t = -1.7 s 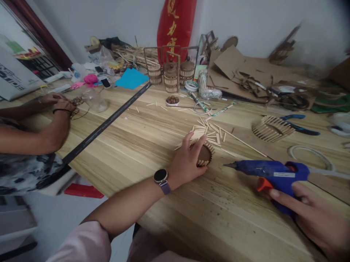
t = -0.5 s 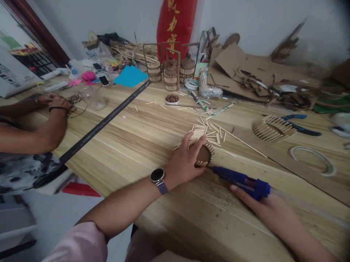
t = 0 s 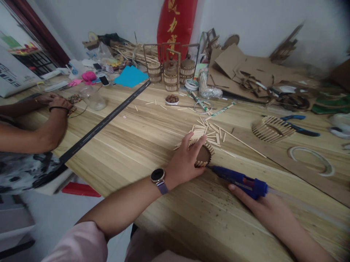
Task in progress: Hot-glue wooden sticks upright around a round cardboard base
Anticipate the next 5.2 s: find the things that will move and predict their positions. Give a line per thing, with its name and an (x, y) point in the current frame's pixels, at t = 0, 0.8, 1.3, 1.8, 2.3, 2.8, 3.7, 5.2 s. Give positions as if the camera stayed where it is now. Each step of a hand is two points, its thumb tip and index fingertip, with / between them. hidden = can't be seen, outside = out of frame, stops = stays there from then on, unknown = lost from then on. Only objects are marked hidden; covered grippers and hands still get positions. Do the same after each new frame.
blue hot glue gun: (246, 184) (246, 185) (262, 184) (252, 193) stops
short wooden stick: hidden hidden hidden hidden (222, 142) (225, 152) (226, 158) (208, 163)
left hand: (203, 168)/(207, 137) (203, 167)/(207, 137) (203, 167)/(207, 137) (203, 168)/(206, 137) (203, 168)/(206, 137) (206, 166)/(225, 159) (208, 168)/(224, 162) (205, 169)/(205, 135)
right hand: (228, 185)/(225, 180) (228, 184)/(226, 180) (252, 181)/(249, 202) (256, 169)/(269, 176) (230, 154)/(225, 153) (226, 157)/(228, 162) (223, 166)/(229, 171) (211, 161)/(207, 162)

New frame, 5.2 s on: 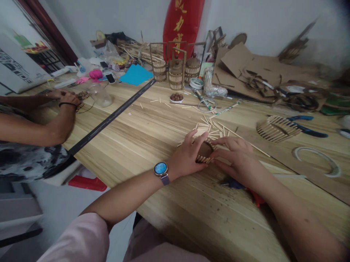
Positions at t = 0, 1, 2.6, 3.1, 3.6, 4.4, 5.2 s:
blue hot glue gun: (249, 187) (249, 187) (284, 177) (259, 177) (251, 177) (248, 178) (248, 178)
right hand: (214, 158)/(210, 159) (214, 158)/(210, 159) (275, 192)/(276, 189) (239, 180)/(234, 175) (233, 177)/(232, 174) (232, 180)/(229, 174) (232, 178)/(227, 175)

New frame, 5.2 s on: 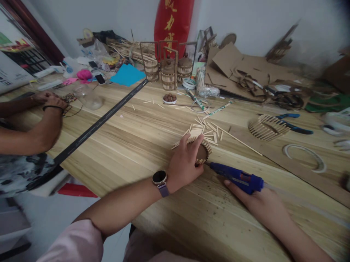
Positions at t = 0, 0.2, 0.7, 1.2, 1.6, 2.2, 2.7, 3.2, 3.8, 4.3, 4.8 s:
blue hot glue gun: (242, 180) (242, 180) (261, 180) (248, 189) stops
short wooden stick: hidden hidden hidden hidden (213, 134) (226, 140) (207, 160) (206, 161) (205, 161) hidden hidden
right hand: (226, 179)/(222, 176) (227, 180)/(223, 175) (244, 182)/(244, 195) unknown

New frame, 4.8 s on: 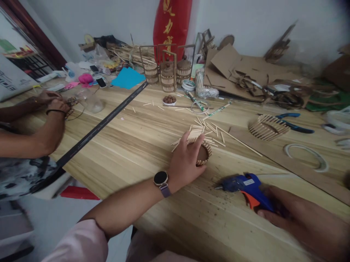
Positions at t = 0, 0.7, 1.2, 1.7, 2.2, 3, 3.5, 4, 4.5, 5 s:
blue hot glue gun: (251, 188) (286, 169) (253, 182) (244, 182) (242, 181) (242, 182) (262, 183) (247, 187) stops
short wooden stick: hidden hidden hidden hidden hidden hidden hidden hidden (217, 136) (232, 146)
right hand: (258, 201)/(256, 201) (269, 178)/(276, 187) (236, 181)/(230, 176) (229, 184)/(223, 177) (227, 182)/(221, 177) (227, 183)/(223, 178) (247, 182)/(249, 198) (242, 165)/(255, 173) (222, 144)/(217, 143) (229, 148)/(229, 152)

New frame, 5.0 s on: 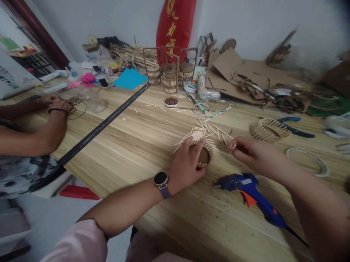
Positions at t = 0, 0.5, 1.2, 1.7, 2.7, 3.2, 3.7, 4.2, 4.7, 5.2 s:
blue hot glue gun: (249, 188) (249, 188) (249, 188) (249, 188) (249, 187) (255, 186) (261, 185) (247, 184) stops
short wooden stick: (233, 148) (211, 163) (206, 163) (207, 163) hidden hidden hidden hidden hidden hidden
right hand: (230, 150)/(230, 154) (215, 162)/(211, 165) (209, 160)/(204, 164) (210, 160)/(205, 164) (257, 198)/(265, 205) unknown

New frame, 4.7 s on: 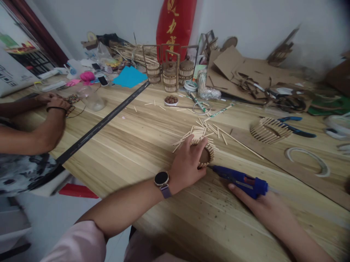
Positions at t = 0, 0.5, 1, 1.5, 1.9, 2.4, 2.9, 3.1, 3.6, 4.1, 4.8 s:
blue hot glue gun: (246, 183) (245, 183) (265, 189) (242, 195) stops
short wooden stick: hidden hidden hidden hidden (211, 140) (215, 150) (218, 160) (212, 163) (208, 163) (207, 163) hidden
right hand: (229, 184)/(227, 177) (230, 183)/(228, 178) (246, 190)/(251, 206) (242, 171)/(246, 178) (214, 144)/(212, 147) (219, 152)/(220, 155) (222, 159)/(218, 165) (214, 160)/(211, 164) (210, 161)/(204, 161) (212, 162)/(207, 163) (211, 161)/(204, 164)

